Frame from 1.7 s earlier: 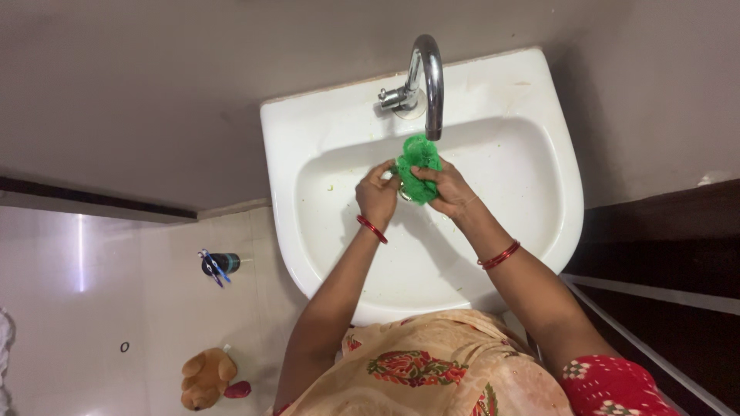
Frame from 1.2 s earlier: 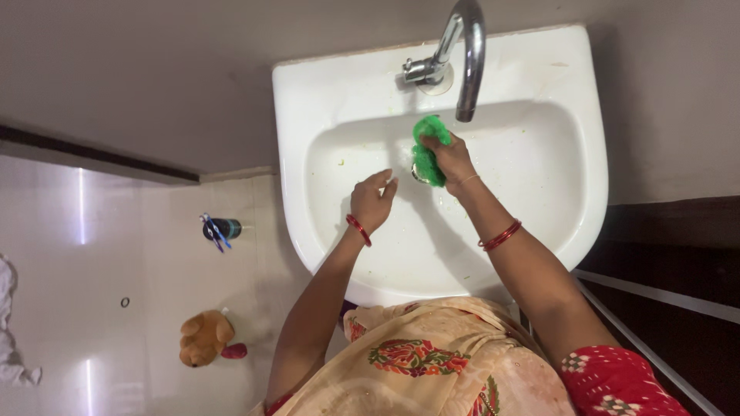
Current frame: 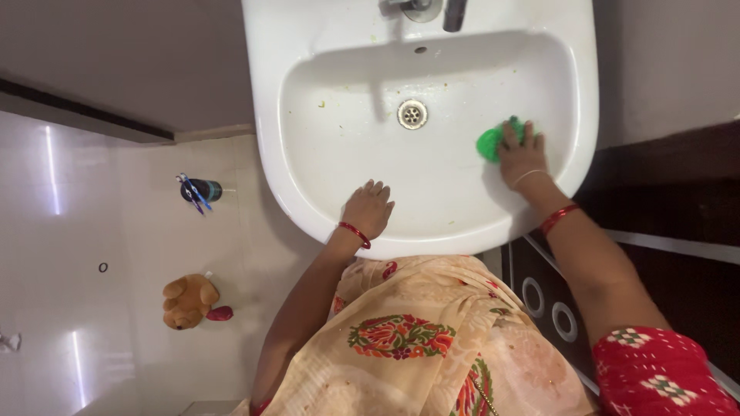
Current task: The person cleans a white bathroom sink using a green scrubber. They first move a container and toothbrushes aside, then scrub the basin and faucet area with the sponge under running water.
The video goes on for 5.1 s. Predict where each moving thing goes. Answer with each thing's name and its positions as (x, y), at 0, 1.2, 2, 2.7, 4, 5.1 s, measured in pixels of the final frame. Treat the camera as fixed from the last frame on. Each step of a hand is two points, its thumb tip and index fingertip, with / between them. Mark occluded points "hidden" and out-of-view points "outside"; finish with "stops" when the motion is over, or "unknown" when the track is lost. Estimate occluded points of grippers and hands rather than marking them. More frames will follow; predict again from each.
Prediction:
green scrubber: (499, 139) (377, 208) (315, 196) (325, 224) (420, 181) (329, 99)
left hand: (391, 205)/(385, 193) (319, 211)/(314, 196) (298, 208)/(287, 193) (312, 230)/(311, 224) (411, 204)/(403, 194) (302, 159)/(282, 139)
right hand: (507, 163)/(499, 146) (387, 219)/(373, 207) (338, 215)/(317, 205) (346, 243)/(338, 241) (430, 189)/(424, 171) (329, 104)/(334, 91)

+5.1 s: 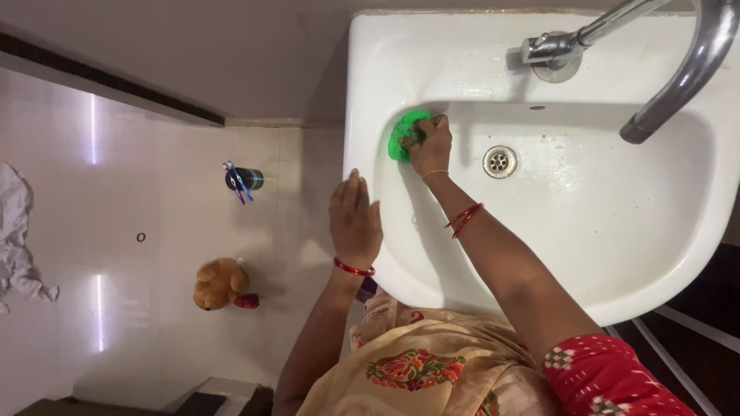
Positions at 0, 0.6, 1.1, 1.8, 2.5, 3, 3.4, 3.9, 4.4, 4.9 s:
green scrubber: (409, 134) (398, 181) (461, 139) (453, 173) (471, 249) (481, 183) (431, 227) (528, 260) (403, 174) (440, 269)
left hand: (376, 203)/(361, 179) (399, 221)/(400, 195) (434, 184)/(435, 157) (444, 199)/(446, 176) (453, 273)/(458, 264) (469, 202)/(474, 183) (421, 250)/(417, 250) (515, 269)/(506, 266) (399, 174)/(388, 171) (422, 305)/(424, 280)
right hand: (407, 139)/(417, 128) (404, 209)/(400, 193) (451, 158)/(459, 139) (462, 195)/(449, 170) (487, 274)/(469, 253) (479, 204)/(477, 180) (441, 247)/(423, 223) (528, 281)/(522, 263) (399, 193)/(393, 177) (447, 293)/(441, 261)

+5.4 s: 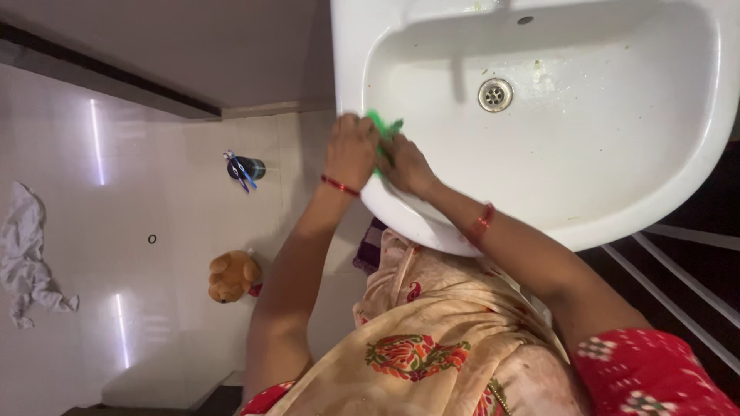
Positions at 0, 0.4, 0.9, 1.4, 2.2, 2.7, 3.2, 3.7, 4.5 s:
green scrubber: (380, 138) (397, 184) (387, 166) (381, 169) (388, 161) (389, 166) (427, 194) (519, 223) (447, 200)
left hand: (373, 143)/(372, 133) (385, 196)/(387, 186) (378, 189)/(379, 168) (369, 182)/(371, 166) (370, 182)/(375, 160) (376, 191)/(381, 166) (415, 213)/(414, 213) (507, 241)/(506, 232) (440, 218)/(439, 191)
right hand: (379, 159)/(381, 147) (402, 193)/(399, 178) (394, 179)/(388, 166) (387, 183)/(384, 168) (392, 167)/(397, 160) (397, 175)/(401, 158) (429, 208)/(417, 198) (519, 258)/(519, 219) (440, 228)/(444, 194)

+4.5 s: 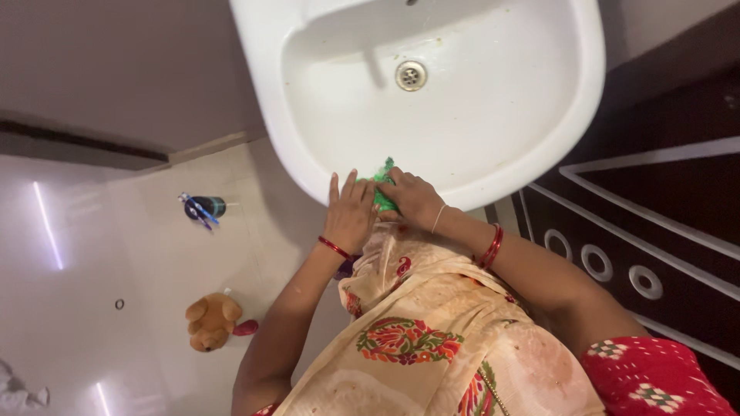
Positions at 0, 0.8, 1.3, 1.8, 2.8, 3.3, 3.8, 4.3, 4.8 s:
green scrubber: (380, 188) (480, 148) (489, 167) (541, 99) (562, 114) outside outside outside outside
left hand: (377, 207)/(370, 182) (465, 164)/(460, 162) (468, 193)/(472, 171) (503, 138)/(508, 113) (554, 147)/(544, 130) (569, 18)/outside outside outside outside
right hand: (381, 217)/(378, 184) (473, 168)/(477, 153) (481, 185)/(483, 167) (518, 114)/(547, 86) (536, 138)/(572, 105) (531, 3)/outside outside outside outside

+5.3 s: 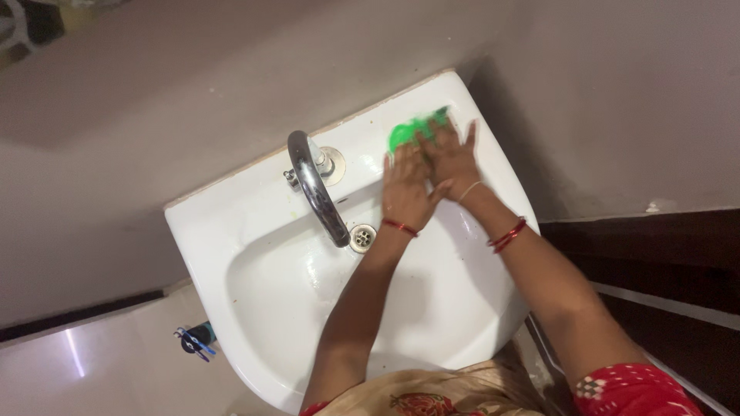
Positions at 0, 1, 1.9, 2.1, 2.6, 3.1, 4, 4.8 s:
green scrubber: (416, 131) (437, 118) (436, 130) (436, 112) (475, 157) (387, 128) (353, 133) (370, 127)
left hand: (453, 185)/(423, 160) (470, 154)/(437, 134) (469, 167)/(436, 137) (468, 146)/(436, 128) (498, 211)/(467, 171) (425, 166)/(394, 145) (387, 168)/(354, 148) (405, 166)/(372, 144)
right hand: (422, 163)/(416, 130) (441, 150)/(440, 124) (434, 152)/(435, 127) (435, 141)/(438, 115) (467, 185)/(477, 157) (381, 167)/(382, 129) (358, 159)/(357, 129) (371, 157)/(371, 123)

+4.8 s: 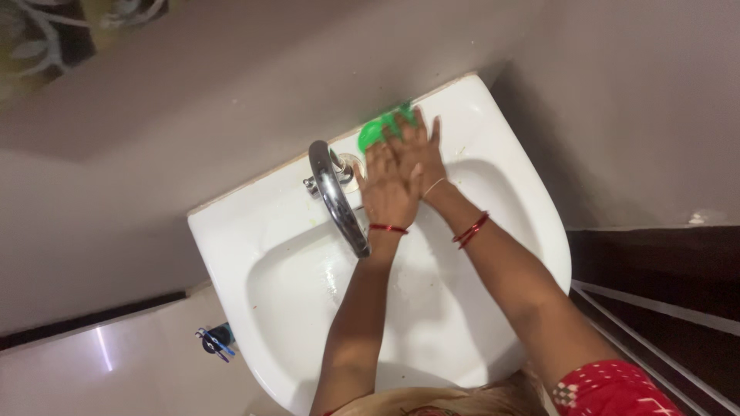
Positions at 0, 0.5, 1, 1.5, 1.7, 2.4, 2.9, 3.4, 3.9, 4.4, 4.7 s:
green scrubber: (384, 127) (444, 130) (406, 123) (433, 134) (452, 123) (386, 136) (389, 157) (397, 145) (469, 104) (521, 196) (519, 180)
left hand: (418, 167)/(385, 144) (482, 178)/(447, 141) (440, 162)/(405, 137) (472, 184)/(435, 149) (485, 166)/(449, 136) (419, 169)/(383, 147) (427, 203)/(388, 169) (437, 190)/(397, 159) (496, 142)/(467, 111) (549, 252)/(524, 203) (538, 239)/(515, 188)
right hand: (384, 157)/(386, 124) (443, 163)/(446, 130) (402, 153)/(408, 118) (437, 167)/(434, 133) (441, 155)/(453, 123) (390, 162)/(390, 152) (392, 171)/(390, 158) (402, 167)/(399, 147) (466, 122)/(478, 96) (523, 215)/(539, 191) (520, 196)/(529, 171)

